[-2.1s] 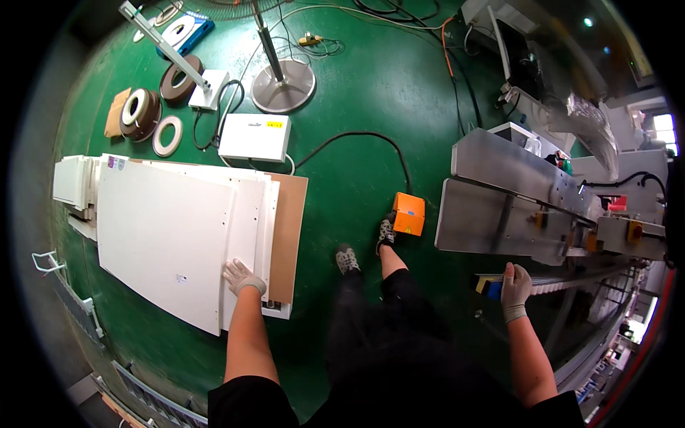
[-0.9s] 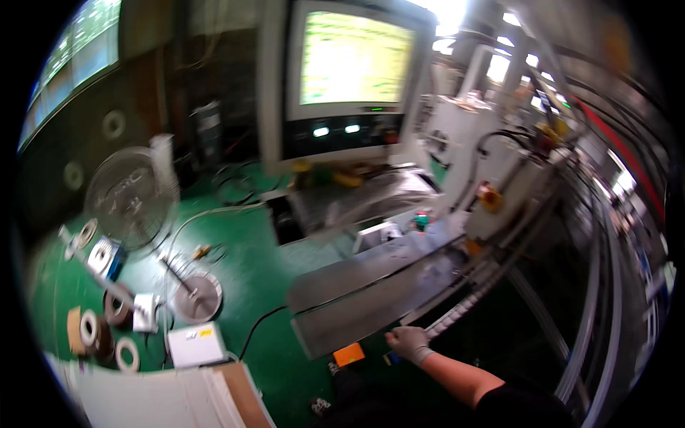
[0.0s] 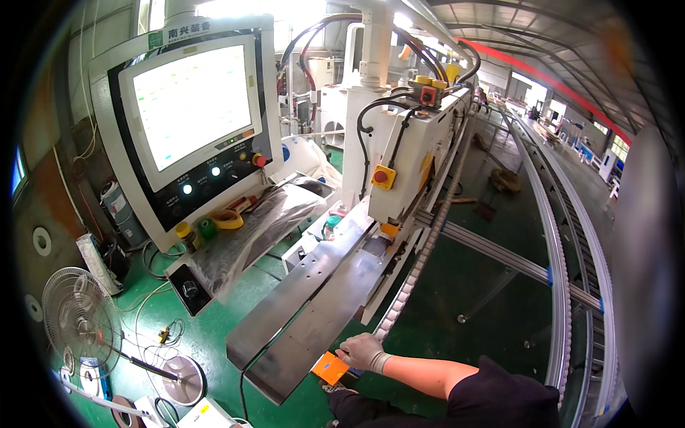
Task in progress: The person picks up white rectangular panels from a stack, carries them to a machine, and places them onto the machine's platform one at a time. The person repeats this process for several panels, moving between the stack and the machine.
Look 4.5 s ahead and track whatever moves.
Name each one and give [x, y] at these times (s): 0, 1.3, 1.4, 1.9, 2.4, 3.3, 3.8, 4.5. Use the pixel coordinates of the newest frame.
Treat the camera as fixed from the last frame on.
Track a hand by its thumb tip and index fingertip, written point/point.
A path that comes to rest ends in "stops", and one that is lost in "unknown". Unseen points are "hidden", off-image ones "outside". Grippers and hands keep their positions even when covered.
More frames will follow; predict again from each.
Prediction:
right hand: [339, 352]/[350, 353] [345, 348]/[356, 347] [338, 347]/[349, 346] [341, 366]/[346, 359] outside outside outside outside

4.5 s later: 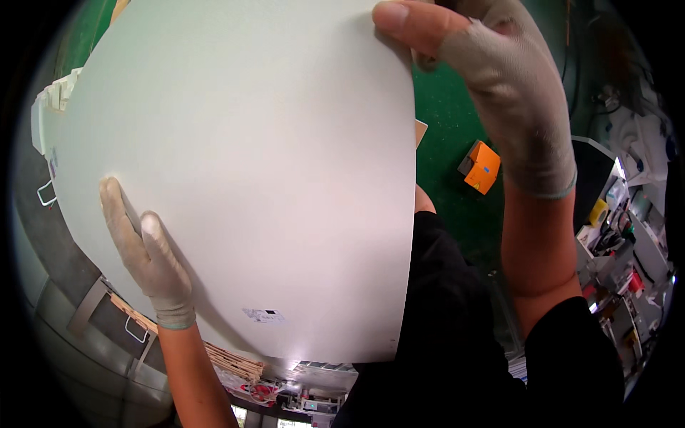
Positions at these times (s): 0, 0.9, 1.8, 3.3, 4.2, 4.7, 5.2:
white panel with purple sticker: [236, 177] [238, 189] [236, 230] [138, 270] [128, 290] outside [202, 392]
left hand: [145, 216]/[113, 181] [142, 202]/[114, 170] [155, 161]/[121, 138] [226, 271]/[192, 264] [246, 250]/[205, 233] unknown
right hand: outside/[412, 4] [412, 275]/[426, 237] [417, 311]/[422, 307] [497, 34]/[464, 33] unknown

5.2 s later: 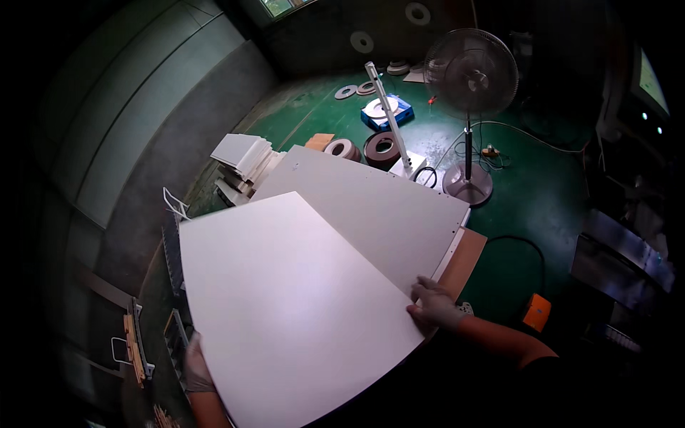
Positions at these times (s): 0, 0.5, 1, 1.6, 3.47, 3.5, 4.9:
white panel with purple sticker: [289, 305] [339, 284] [384, 241] [418, 241] [391, 268] [390, 269] [419, 216]
left hand: [194, 332]/[211, 325] [296, 351]/[308, 348] [368, 300]/[361, 285] [380, 219]/[368, 203] [383, 206]/[366, 192] [383, 206]/[366, 192] [373, 227]/[364, 210]
right hand: [408, 309]/[414, 285] [453, 276]/[464, 261] [476, 194]/[472, 204] [460, 301]/[459, 308] [449, 380]/[451, 377] [452, 383]/[453, 380] [477, 202]/[480, 201]

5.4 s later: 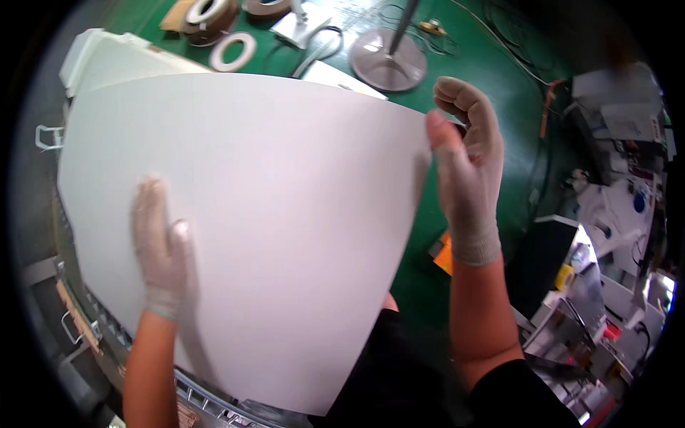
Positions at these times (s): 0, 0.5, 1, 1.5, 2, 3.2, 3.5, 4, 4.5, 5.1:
white panel with purple sticker: [230, 225] [174, 233] [206, 254] [184, 349] hidden [334, 310] [311, 359] [350, 359] [405, 399] [463, 394]
left hand: [180, 224]/[159, 185] [212, 256]/[188, 233] [215, 356]/[209, 340] [171, 383]/[170, 367] unknown
right hand: [437, 119]/[445, 89] [387, 193]/[406, 154] [388, 321]/[409, 313] [339, 377]/[353, 363] [260, 388]/[252, 371] outside outside [385, 427]/[381, 420] [416, 418]/[407, 409] outside/[424, 423]

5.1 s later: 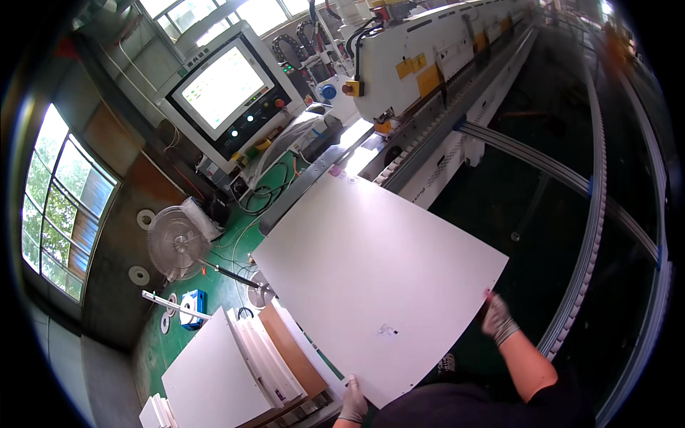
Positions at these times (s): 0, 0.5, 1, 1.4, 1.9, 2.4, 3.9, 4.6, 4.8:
white panel with purple sticker: [375, 273] [397, 240] [391, 216] [397, 214] [420, 192] [443, 166] [518, 47] stops
long white panel with drilled holes: [209, 380] [209, 380] [209, 380] [209, 380] [209, 380] [209, 380] [209, 380] [230, 388] [233, 385]
left hand: [350, 376]/[361, 375] [401, 343]/[415, 355] [321, 225]/[316, 216] [315, 227]/[305, 213] [335, 209]/[324, 194] [351, 178]/[341, 169] [306, 302]/[293, 300] [273, 406]/[279, 402] [282, 406]/[287, 400]
right hand: [484, 291]/[469, 296] [472, 311]/[460, 311] [498, 295]/[495, 294] [511, 305]/[506, 309] [536, 269]/[528, 277] [555, 237]/[554, 244] [457, 267]/[459, 268] [386, 353]/[388, 349] [385, 357]/[389, 354]

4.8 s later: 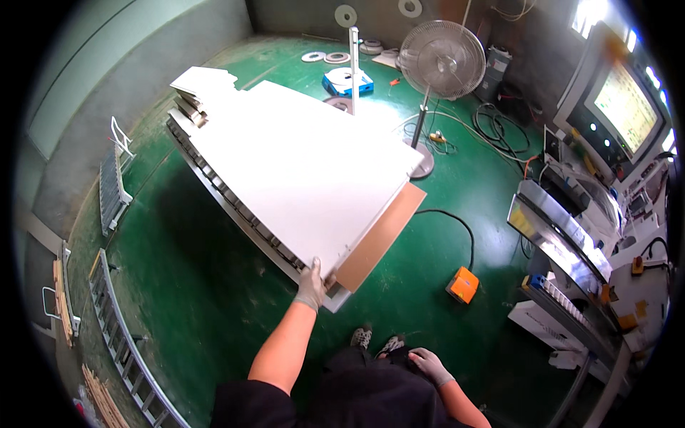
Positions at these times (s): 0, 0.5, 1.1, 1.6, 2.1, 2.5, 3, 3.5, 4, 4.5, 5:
long white panel with drilled holes: [300, 166] [313, 208] [317, 206] [349, 221] [408, 246] [474, 299] [500, 341] [503, 336] [518, 325] [526, 328] [542, 344]
left hand: [316, 258]/[325, 259] [310, 296]/[321, 300] [249, 227]/[261, 227] [246, 217]/[263, 217] [289, 202]/[308, 205] [392, 220]/[408, 229] [473, 252]/[477, 266] [481, 268]/[478, 282] [493, 263]/[487, 266] [510, 253]/[500, 262] [536, 268]/[518, 274]
right hand: [410, 355]/[410, 354] [383, 290]/[377, 290] [424, 301]/[416, 295] [456, 339]/[447, 334] [460, 405]/[453, 391] outside outside outside outside outside outside

